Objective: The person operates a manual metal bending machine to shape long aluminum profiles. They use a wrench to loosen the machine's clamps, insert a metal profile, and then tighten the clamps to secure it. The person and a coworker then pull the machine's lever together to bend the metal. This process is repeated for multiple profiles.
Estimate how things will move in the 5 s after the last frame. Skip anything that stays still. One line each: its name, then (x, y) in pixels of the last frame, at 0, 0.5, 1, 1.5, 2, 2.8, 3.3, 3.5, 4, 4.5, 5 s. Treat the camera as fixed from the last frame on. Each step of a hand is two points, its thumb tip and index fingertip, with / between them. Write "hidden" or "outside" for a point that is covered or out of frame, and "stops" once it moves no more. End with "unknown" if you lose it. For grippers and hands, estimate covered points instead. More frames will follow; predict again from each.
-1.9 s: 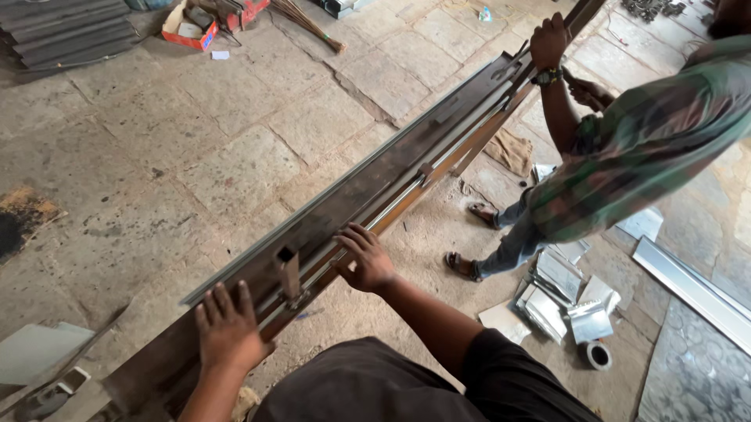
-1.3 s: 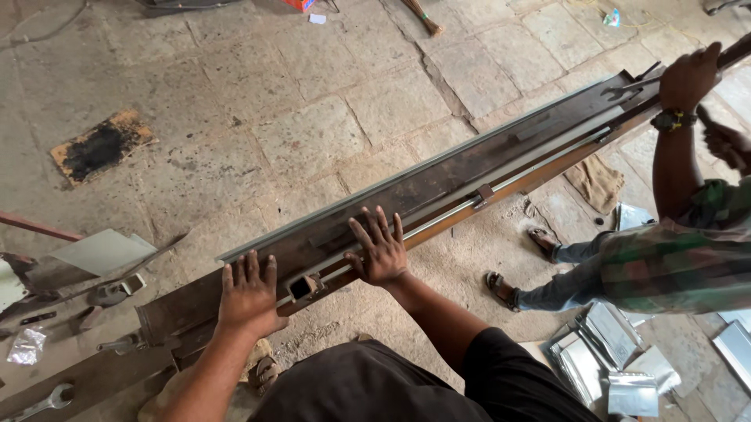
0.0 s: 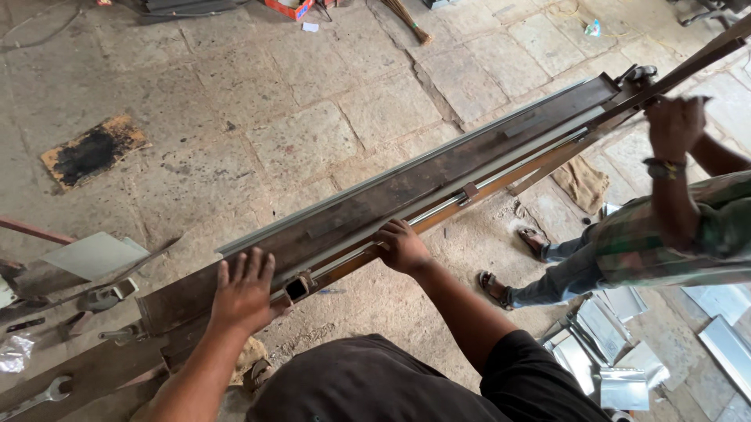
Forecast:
silver double open-ended wrench: (33, 401) (33, 401) (33, 401) (33, 401) (33, 401) (33, 401) (33, 401) (33, 401) (33, 401) (25, 415) (64, 421)
rusty bending bar with lever handles: (468, 197) (472, 189) (473, 197) (469, 194) (469, 179) (483, 189) (475, 186) (473, 190) (484, 202) (469, 218) (478, 219)
metal clamp bolt with nut: (123, 335) (123, 335) (123, 335) (123, 335) (123, 335) (123, 335) (123, 335) (123, 335) (157, 338) stops
left hand: (285, 309)/(269, 256) (281, 298)/(285, 292) (286, 302)/(285, 298) (276, 304)/(280, 299) (317, 302)/(287, 263) (328, 295)/(292, 259) (326, 291)/(288, 256) (309, 297)/(285, 269) (171, 324)/(155, 327) (93, 374)/(86, 349) (73, 416)/(74, 406)
right hand: (369, 249)/(373, 243) (380, 238)/(382, 237) (384, 244)/(384, 242) (382, 242)/(383, 239) (360, 249)/(368, 214) (349, 283)/(341, 228) (346, 280)/(339, 217) (349, 274)/(343, 219) (359, 268)/(353, 214) (354, 266)/(355, 222) (356, 276)/(355, 220)

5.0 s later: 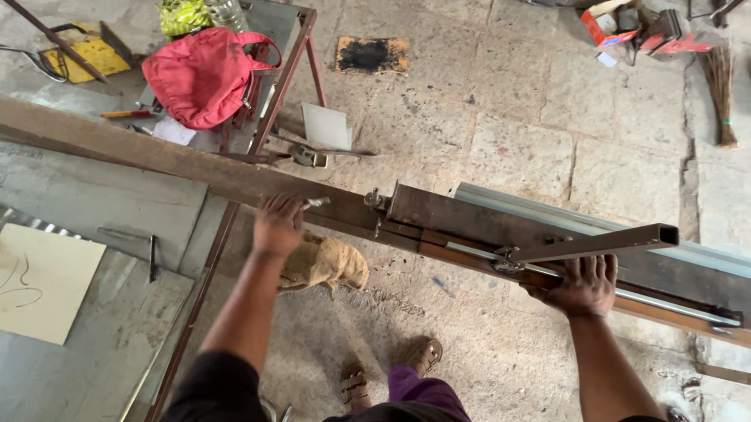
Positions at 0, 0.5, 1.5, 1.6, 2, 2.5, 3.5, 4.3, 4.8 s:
silver double open-ended wrench: (296, 205) (337, 212) (382, 167) (340, 159) (331, 211) (330, 203) (343, 219) (373, 175) (328, 217)
rusty bending bar with lever handles: (718, 327) (741, 332) (731, 313) (737, 318) (735, 319) (713, 304) (730, 321) (733, 320) (729, 330)
left hand: (298, 206)/(300, 202) (324, 206)/(325, 205) (383, 148)/(374, 148) (349, 141)/(350, 145) (327, 207)/(332, 208) (331, 196)/(324, 197) (337, 218)/(339, 224) (377, 162)/(370, 167) (320, 210)/(322, 215)
right hand: (526, 280)/(570, 237) (526, 286)/(571, 238) (530, 275)/(571, 230) (530, 278)/(570, 230) (532, 283)/(561, 234) (516, 276)/(545, 238) (522, 284)/(568, 238) stops

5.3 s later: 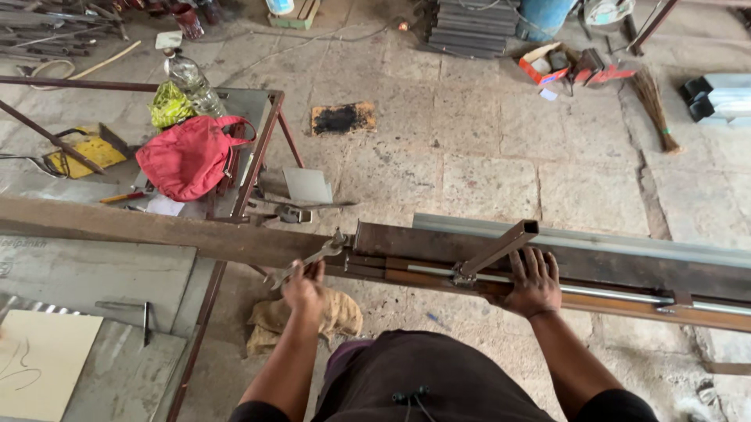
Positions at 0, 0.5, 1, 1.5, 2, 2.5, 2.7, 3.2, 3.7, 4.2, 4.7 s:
silver double open-ended wrench: (307, 261) (313, 249) (337, 200) (292, 247) (301, 255) (304, 246) (310, 226) (320, 211) (269, 237) (252, 230) (310, 230)
rusty bending bar with lever handles: (676, 308) (670, 309) (662, 297) (668, 298) (668, 306) (670, 305) (668, 304) (663, 306) (676, 309) (650, 285) (692, 274)
left hand: (298, 263)/(301, 263) (305, 244)/(310, 246) (344, 191)/(338, 201) (286, 247)/(283, 251) (295, 256)/(296, 259) (300, 243)/(302, 248) (304, 220)/(308, 228) (320, 198)/(321, 205) (267, 230)/(273, 240) (291, 214)/(289, 225) (509, 278)/(520, 214)
right hand: (485, 298)/(513, 246) (482, 292)/(512, 244) (480, 290)/(506, 238) (481, 296)/(508, 243) (481, 296)/(508, 245) (483, 298)/(510, 247) (482, 299)/(507, 247) (484, 295)/(506, 243) (481, 294)/(513, 245) (471, 281)/(496, 235) (504, 200)/(495, 183)

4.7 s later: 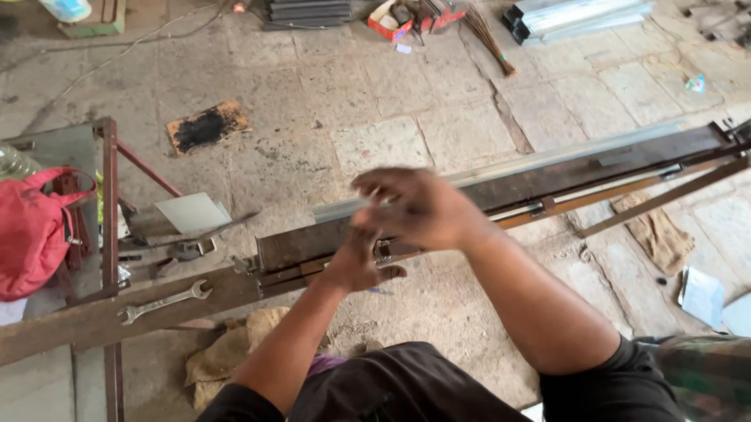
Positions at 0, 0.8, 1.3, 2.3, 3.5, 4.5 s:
rusty bending bar with lever handles: (542, 211) (591, 233) (579, 231) (558, 228) (548, 212) (584, 203)
left hand: (407, 273)/(396, 205) outside (464, 402)/(458, 398) (452, 385)/(460, 378) (462, 324)/(459, 309) (482, 324)/(477, 323)
right hand: (366, 218)/(357, 193) outside/(494, 398) outside/(482, 390) (440, 395)/(457, 375) (457, 343)/(469, 330) (461, 333)/(470, 322)

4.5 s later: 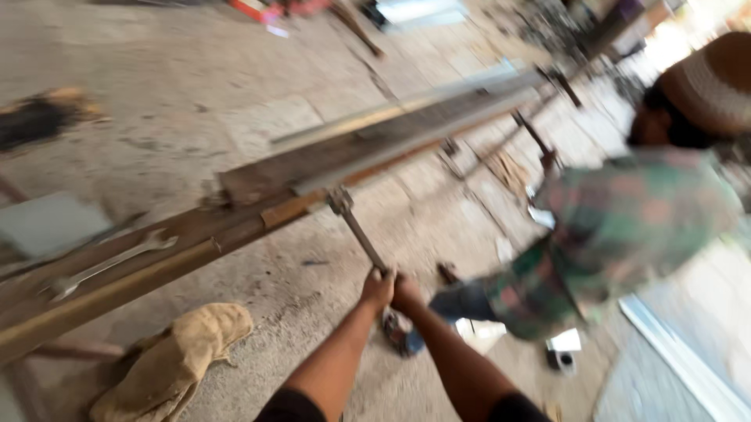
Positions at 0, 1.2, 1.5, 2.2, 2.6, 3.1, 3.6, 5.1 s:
rusty bending bar with lever handles: (446, 142) (270, 247) (261, 238) (235, 285) (122, 376) outside outside outside
left hand: (396, 265)/(392, 269) outside outside (245, 291)/(252, 300) (154, 364)/(162, 370) outside outside outside
right hand: (381, 282)/(386, 272) outside (394, 256)/(400, 246) (425, 242)/(432, 252) (399, 288)/(398, 289) (315, 364)/(316, 366) outside (163, 384)/(167, 380)

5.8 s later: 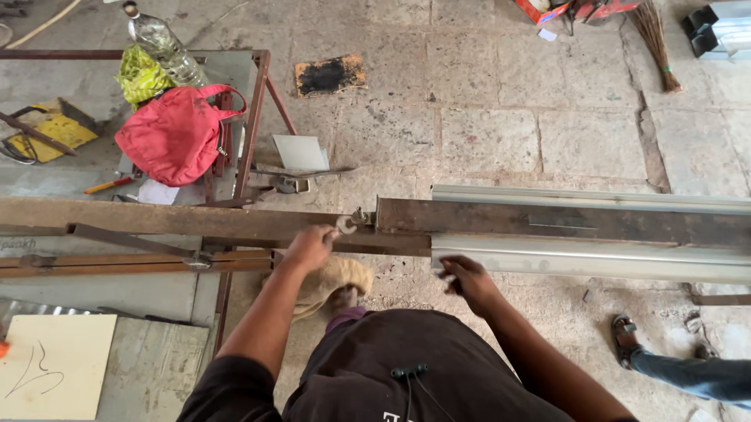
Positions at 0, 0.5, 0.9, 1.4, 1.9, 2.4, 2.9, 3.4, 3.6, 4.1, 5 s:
silver double open-ended wrench: (329, 232) (337, 210) (327, 214) (320, 222) (359, 234) (381, 191) (378, 219) (375, 244) (355, 239) (306, 251) (288, 217)
metal clamp bolt with nut: (361, 218) (360, 213) (352, 212) (349, 205) (344, 215) (356, 206) (358, 215) (359, 223) (353, 216) stops
left hand: (334, 233)/(335, 233) (336, 221)/(343, 219) (334, 223)/(342, 221) (334, 218)/(329, 217) (377, 253)/(379, 262) (334, 237)/(338, 249) (335, 206)/(335, 193) (374, 258)/(386, 255) (350, 260)/(367, 251) (301, 248)/(313, 242) (349, 222)/(352, 198)
right hand: (450, 265)/(443, 262) (390, 234)/(384, 232) (321, 267)/(318, 255) (279, 245)/(273, 246) (392, 269)/(387, 269) (414, 176)/(412, 169) (287, 221)/(290, 219) (391, 303)/(363, 292) (363, 300)/(329, 293) (374, 204)/(378, 182) (367, 221)/(364, 183)

